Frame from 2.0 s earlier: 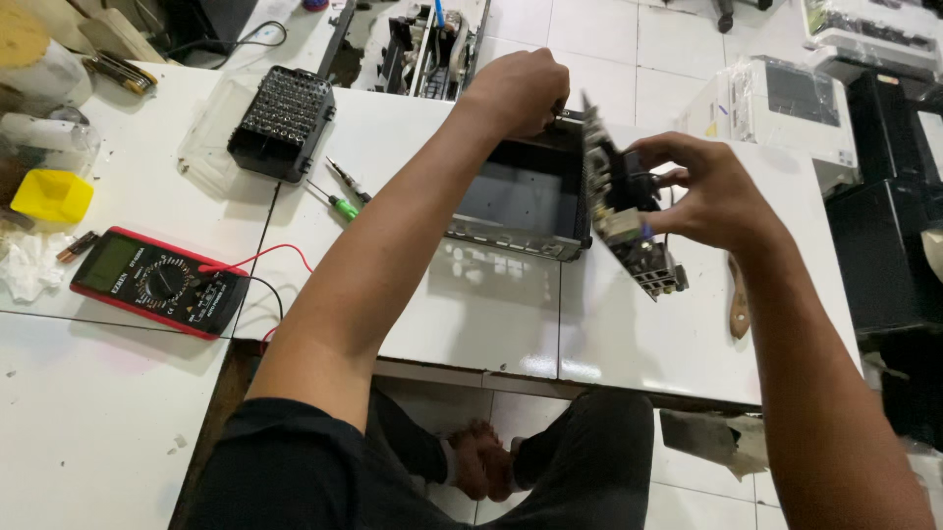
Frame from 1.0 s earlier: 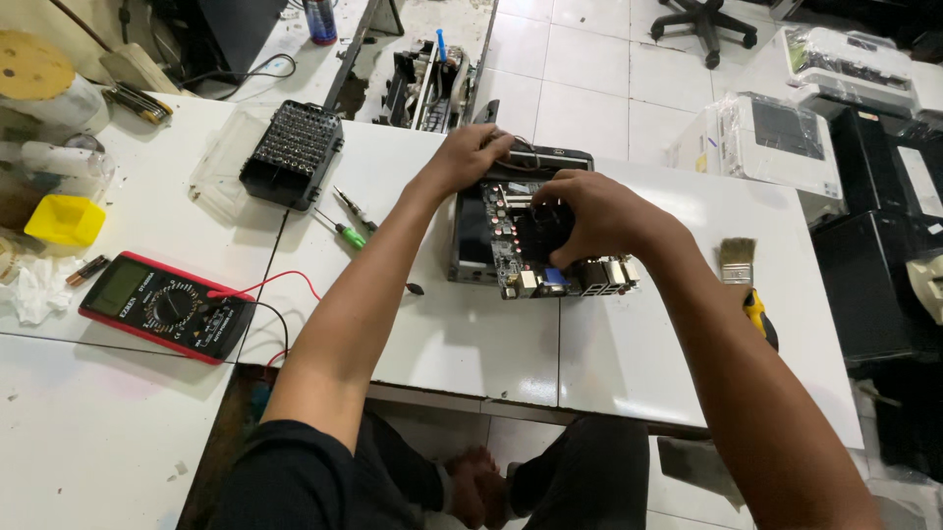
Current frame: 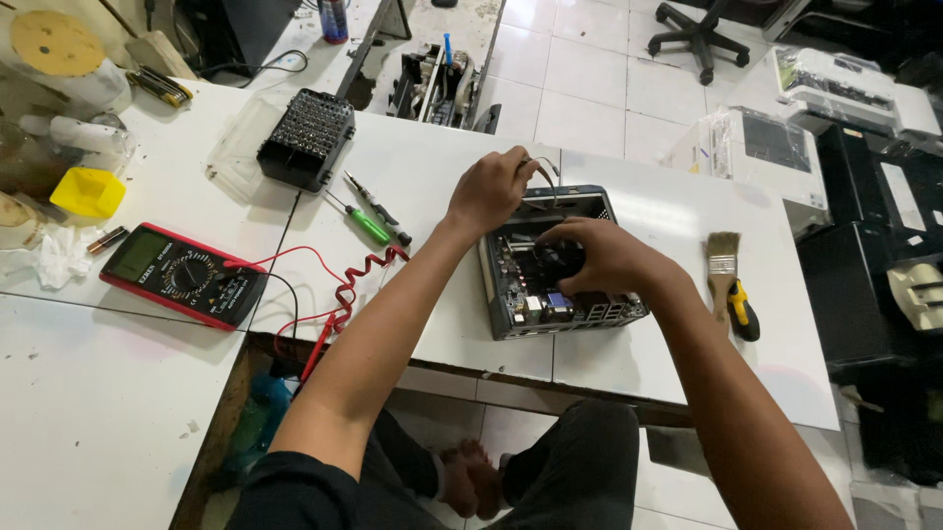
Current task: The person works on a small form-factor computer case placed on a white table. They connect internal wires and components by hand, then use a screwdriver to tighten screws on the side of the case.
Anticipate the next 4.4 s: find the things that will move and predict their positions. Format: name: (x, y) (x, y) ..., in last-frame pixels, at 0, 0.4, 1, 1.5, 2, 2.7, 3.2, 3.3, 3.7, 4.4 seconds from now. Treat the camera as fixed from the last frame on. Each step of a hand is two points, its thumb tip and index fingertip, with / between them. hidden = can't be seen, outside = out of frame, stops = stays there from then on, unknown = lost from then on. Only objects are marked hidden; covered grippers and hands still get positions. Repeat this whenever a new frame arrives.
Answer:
motherboard with black cooling fan: (557, 272) (562, 279) (556, 278) (547, 272) (543, 266) stops
bundle of thin internal wires: (544, 174) (541, 192) (544, 223) (541, 217) (536, 196) stops
left hand: (533, 160)/(525, 177) (531, 192)/(537, 173) (526, 239)/(542, 192) (532, 225)/(532, 211) (522, 189)/(527, 191) (511, 183)/(531, 187) (513, 188)/(527, 185) (514, 188)/(527, 186) (516, 190)/(529, 191) (519, 193)/(530, 199)
right hand: (562, 290)/(539, 239) (635, 307)/(629, 256) (602, 314)/(609, 277) (589, 309)/(599, 281) (641, 235)/(601, 225) (644, 236)/(601, 232) (621, 254)/(598, 249) (629, 256)/(604, 247) (627, 254)/(603, 246) (574, 313)/(572, 282)

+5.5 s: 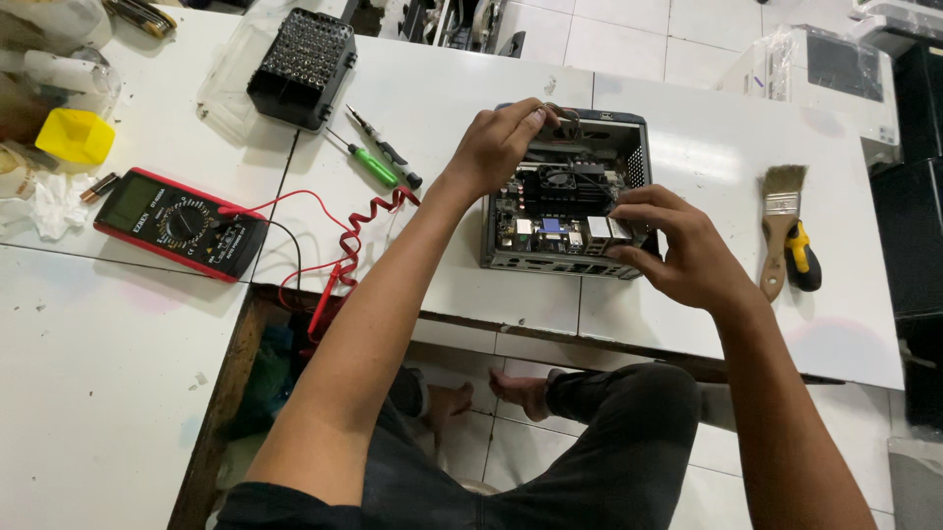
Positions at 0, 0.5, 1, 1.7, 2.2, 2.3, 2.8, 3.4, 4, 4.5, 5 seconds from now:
right hand: (612, 253)/(608, 216) (605, 249)/(605, 216) (597, 252)/(594, 217) (593, 212)/(594, 223) (584, 226)/(592, 184) (577, 223)/(583, 173) (554, 225)/(554, 166) (552, 233)/(551, 170) stops

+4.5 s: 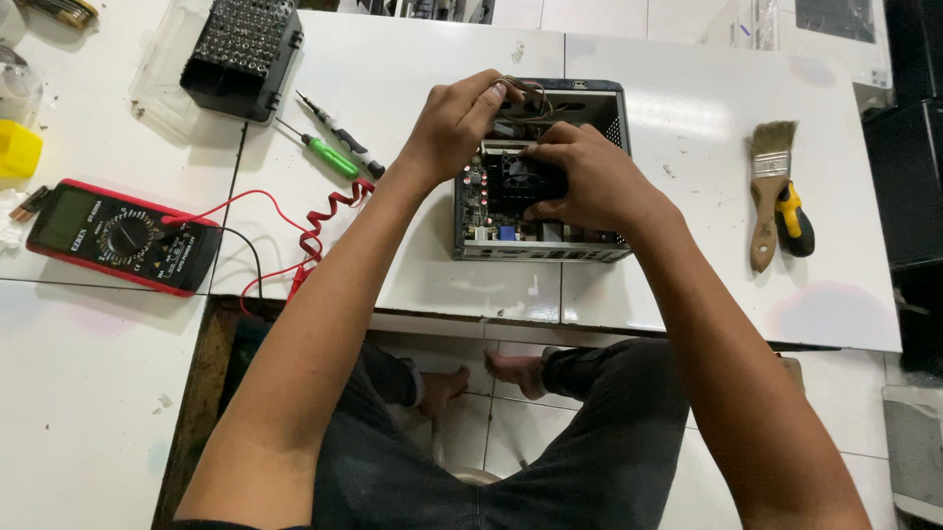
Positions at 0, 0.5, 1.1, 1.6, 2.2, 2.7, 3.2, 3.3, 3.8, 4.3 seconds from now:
motherboard with black cooling fan: (530, 190) (531, 190) (536, 188) (534, 188) (535, 186) (539, 185) (547, 183) (549, 183) (552, 181) hidden
bundle of thin internal wires: (533, 96) (528, 100) (528, 133) (527, 134) (528, 134) (522, 136) (522, 136) (522, 136) (522, 136) hidden
left hand: (499, 88)/(517, 106) (504, 91)/(520, 103) (512, 125)/(523, 126) (517, 126)/(522, 125) (509, 122)/(518, 123) (522, 168)/(531, 112) (541, 267)/(540, 173) (552, 266)/(558, 152) (555, 249)/(564, 176) (573, 165)/(566, 172)
right hand: (529, 219)/(521, 152) (532, 216)/(527, 147) (545, 219)/(530, 148) (539, 206)/(531, 156) (540, 203)/(534, 151) (574, 190)/(571, 132) (566, 269)/(570, 216) (561, 267)/(571, 197) (570, 238)/(593, 219) (610, 144)/(613, 160)

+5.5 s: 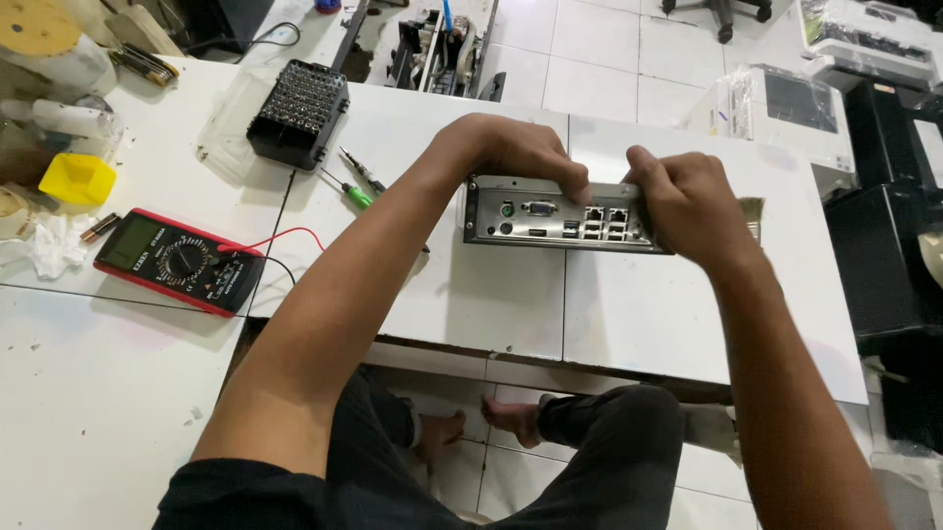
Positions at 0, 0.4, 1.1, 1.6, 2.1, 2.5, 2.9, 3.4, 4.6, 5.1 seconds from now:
small black computer case: (567, 206) (550, 215) (541, 219) (541, 218) (546, 216) (539, 218) stops
motherboard with black cooling fan: hidden hidden (555, 202) (557, 201) (559, 198) (557, 202) (556, 206) (552, 236) (538, 238) (539, 238)
left hand: (589, 204)/(570, 204) (573, 225)/(581, 203) (545, 215)/(568, 189) (547, 210)/(569, 191) (573, 206)/(569, 195) (580, 228)/(572, 188) (579, 247)/(595, 173) (557, 286)/(585, 183) (535, 297)/(560, 189) (534, 292)/(556, 188)
right hand: (633, 145)/(624, 206) (626, 153)/(606, 221) (662, 159)/(612, 219) (656, 159)/(614, 225) (661, 146)/(615, 214) (650, 152)/(619, 223) (647, 178)/(610, 233) (559, 298)/(573, 217) (532, 297)/(545, 195) (531, 298)/(547, 197)

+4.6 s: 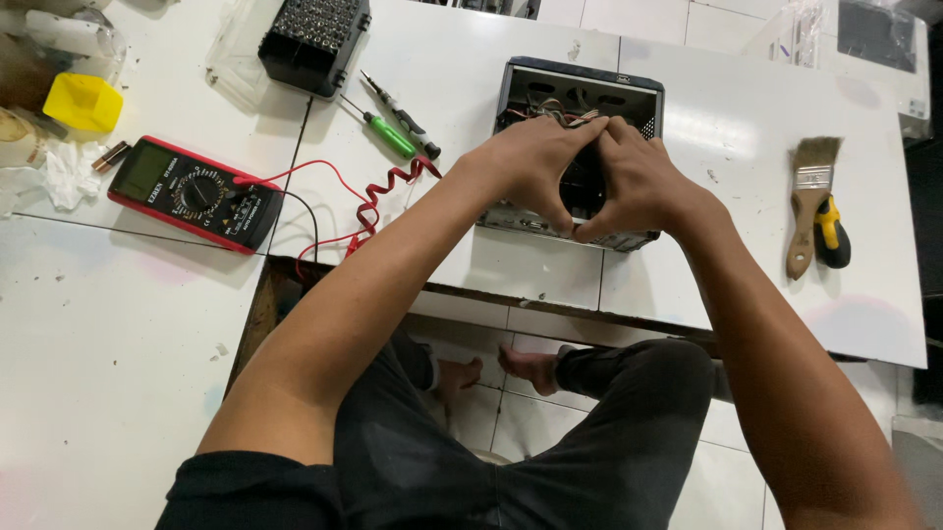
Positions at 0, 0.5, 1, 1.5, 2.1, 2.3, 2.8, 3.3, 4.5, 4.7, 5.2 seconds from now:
small black computer case: (576, 153) (575, 152) (571, 163) (581, 173) stops
left hand: (571, 244)/(606, 123) (570, 238)/(601, 121) (548, 249)/(599, 133) (513, 225)/(577, 172) (547, 169)/(593, 159) (545, 160)/(559, 146) (604, 181)/(588, 143) (616, 198)/(602, 164) (610, 197)/(601, 174) stops
right hand: (567, 244)/(587, 131) (565, 246)/(588, 134) (551, 254)/(591, 146) (524, 244)/(598, 171) (541, 229)/(586, 190) (557, 215)/(594, 171) (617, 195)/(615, 154) (685, 168)/(685, 168) (680, 193)/(683, 200) (684, 193)/(686, 203) (686, 189)/(685, 199)

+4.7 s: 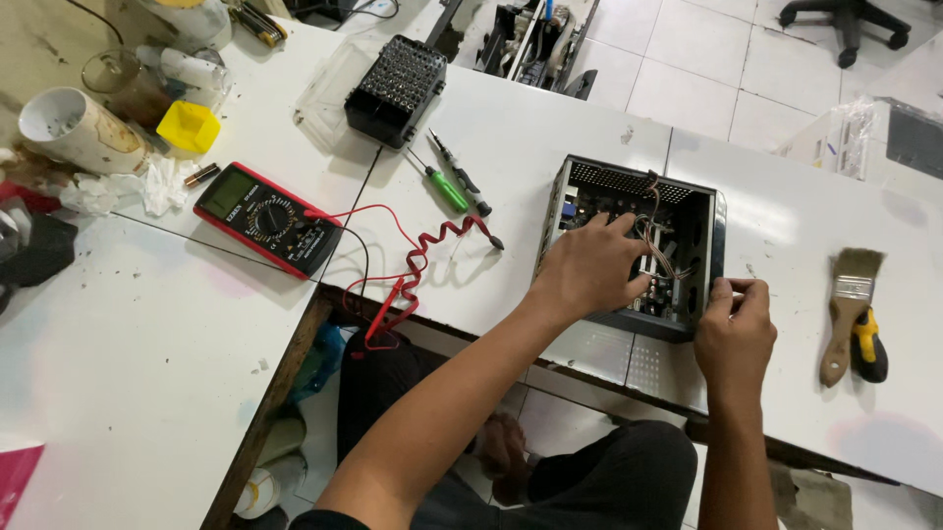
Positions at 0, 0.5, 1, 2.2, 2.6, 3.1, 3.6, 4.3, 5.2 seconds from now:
left hand: (650, 278)/(650, 252) (650, 277)/(644, 251) (647, 277)/(644, 250) (651, 277)/(645, 239) (650, 280)/(649, 241) (651, 274)/(645, 225) (642, 272)/(636, 236) (625, 319)/(627, 300) (617, 307)/(599, 305)
right hand: (724, 283)/(725, 292) (727, 279)/(723, 287) (722, 279)/(723, 289) (727, 278)/(721, 287) (702, 258)/(731, 252) (704, 242)/(727, 233) (702, 245)/(723, 236) (627, 286)/(624, 208) (662, 242)/(693, 193)

